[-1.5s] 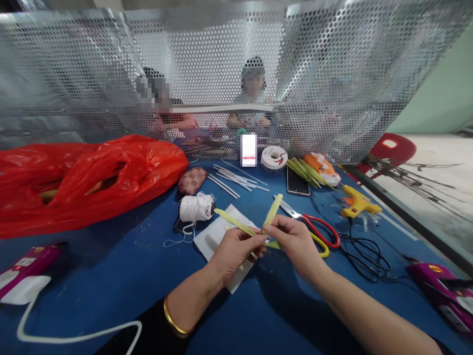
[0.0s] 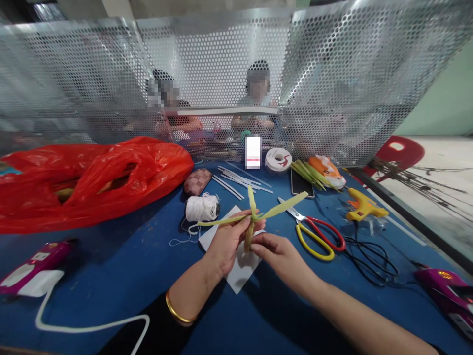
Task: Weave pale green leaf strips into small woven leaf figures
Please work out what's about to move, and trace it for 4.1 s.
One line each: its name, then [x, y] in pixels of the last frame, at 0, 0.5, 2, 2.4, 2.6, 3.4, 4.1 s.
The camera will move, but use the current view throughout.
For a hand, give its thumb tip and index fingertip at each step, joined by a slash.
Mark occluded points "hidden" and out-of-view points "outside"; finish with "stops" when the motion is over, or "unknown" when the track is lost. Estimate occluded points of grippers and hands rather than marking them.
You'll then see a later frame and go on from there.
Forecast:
pale green woven leaf strips: [254, 219] [255, 221] [260, 225] [258, 228] [259, 227] [260, 229] [263, 224]
left hand: [251, 217]/[256, 212] [257, 220]/[256, 216] [267, 224]/[262, 225] [269, 233]/[260, 234] [268, 226]/[261, 230] [268, 228]/[258, 228] [266, 222]/[264, 219]
right hand: [252, 241]/[251, 251] [263, 226]/[262, 224] [266, 229]/[268, 232] [259, 238]/[264, 233] [262, 236]/[263, 231] [263, 238]/[264, 236] [268, 228]/[265, 225]

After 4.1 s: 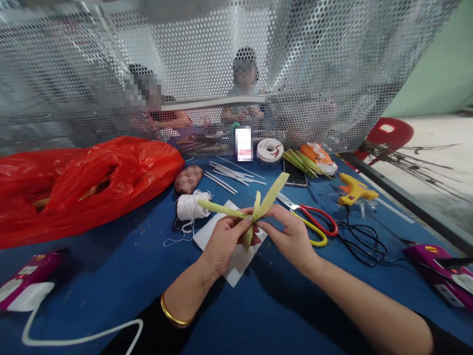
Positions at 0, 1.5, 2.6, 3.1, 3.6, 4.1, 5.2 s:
pale green woven leaf strips: [254, 217] [247, 218] [256, 221] [255, 225] [261, 227] [266, 235] [257, 222]
left hand: [256, 216]/[256, 213] [255, 215]/[257, 213] [259, 219]/[258, 216] [259, 222]/[260, 220] [264, 225]/[258, 223] [272, 240]/[264, 239] [262, 223]/[259, 218]
right hand: [259, 221]/[256, 218] [265, 218]/[261, 219] [266, 222]/[254, 207] [262, 233]/[268, 246] [261, 218]/[258, 219] [262, 220]/[269, 230] [262, 217]/[269, 234]

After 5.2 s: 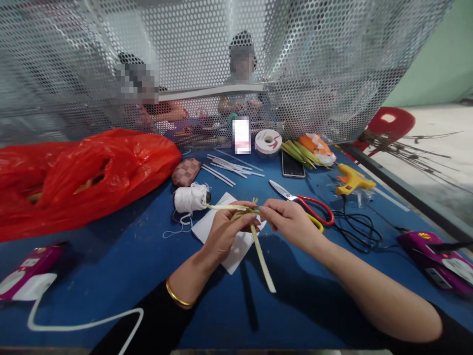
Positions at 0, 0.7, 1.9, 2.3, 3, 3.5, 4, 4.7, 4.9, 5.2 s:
pale green woven leaf strips: [253, 212] [255, 221] [246, 212] [255, 221] [261, 224] [242, 201] [243, 210] [257, 238] [248, 233] [248, 226]
left hand: [258, 213]/[256, 209] [267, 224]/[266, 225] [252, 212]/[248, 205] [263, 220]/[262, 219] [265, 228]/[269, 223] [236, 200]/[246, 194] [245, 202]/[243, 204] [269, 233]/[269, 241] [261, 225]/[264, 224] [254, 213]/[259, 215]
right hand: [259, 207]/[265, 224] [258, 216]/[253, 218] [249, 227]/[261, 243] [259, 211]/[258, 210] [262, 205]/[261, 213] [259, 217]/[264, 226] [263, 219]/[261, 228] [255, 229]/[256, 238] [251, 249]/[245, 248] [253, 245]/[248, 244]

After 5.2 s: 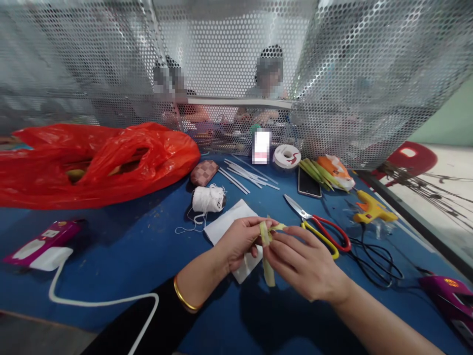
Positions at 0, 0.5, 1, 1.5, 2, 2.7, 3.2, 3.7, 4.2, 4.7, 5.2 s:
pale green woven leaf strips: [266, 235] [258, 227] [264, 234] [268, 231] [269, 230] [259, 226] [271, 230] stops
left hand: [273, 224]/[277, 226] [264, 220]/[268, 218] [279, 234]/[278, 230] [274, 227]/[276, 226] [271, 225]/[272, 224] [258, 217]/[264, 218] [277, 228]/[275, 229] [280, 229]/[276, 230] [268, 226]/[270, 224] [271, 230]/[272, 227] [269, 228]/[268, 225]
right hand: [272, 255]/[265, 253] [269, 251]/[264, 250] [260, 258]/[255, 263] [283, 224]/[285, 231] [283, 224]/[286, 230] [276, 236]/[264, 230] [275, 225]/[284, 230] [276, 226]/[283, 232] [290, 231]/[279, 221] [279, 222]/[280, 226] [286, 227]/[288, 229]

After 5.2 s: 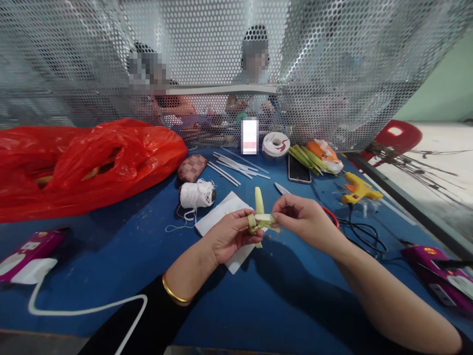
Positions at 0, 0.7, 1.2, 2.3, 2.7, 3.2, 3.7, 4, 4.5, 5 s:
left hand: [258, 219]/[257, 215] [261, 223]/[268, 218] [258, 220]/[251, 215] [256, 218]/[253, 211] [254, 219]/[251, 210] [257, 216]/[265, 211] [260, 209]/[267, 212] [263, 208]/[269, 211] [260, 206]/[262, 228] [256, 202]/[261, 212]
right hand: [274, 216]/[276, 218] [275, 218]/[275, 223] [266, 216]/[262, 219] [262, 215]/[268, 219] [265, 216]/[265, 218] [261, 211]/[273, 210] [270, 204]/[274, 212] [278, 199]/[279, 207] [266, 207]/[268, 214] [262, 214]/[268, 225]

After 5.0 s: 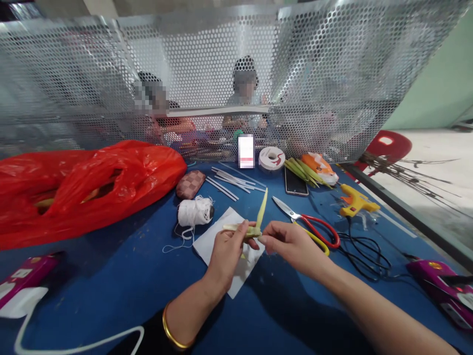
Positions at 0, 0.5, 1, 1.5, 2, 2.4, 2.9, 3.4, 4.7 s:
pale green woven leaf strips: [253, 233] [249, 231] [259, 236] [260, 236] [261, 240] [262, 240] [263, 245] [264, 248] [256, 234]
left hand: [253, 220]/[260, 229] [261, 231]/[258, 230] [271, 240]/[267, 238] [256, 228]/[256, 238] [247, 226]/[247, 237] [260, 227]/[263, 243] [264, 234]/[273, 248] [271, 239]/[277, 256] [266, 233]/[258, 245]
right hand: [260, 232]/[266, 244] [266, 238]/[273, 245] [261, 232]/[257, 231] [256, 238]/[263, 234] [259, 239]/[264, 237] [261, 231]/[264, 232] [263, 231]/[268, 234] [265, 229]/[272, 235] [262, 244]/[275, 256]

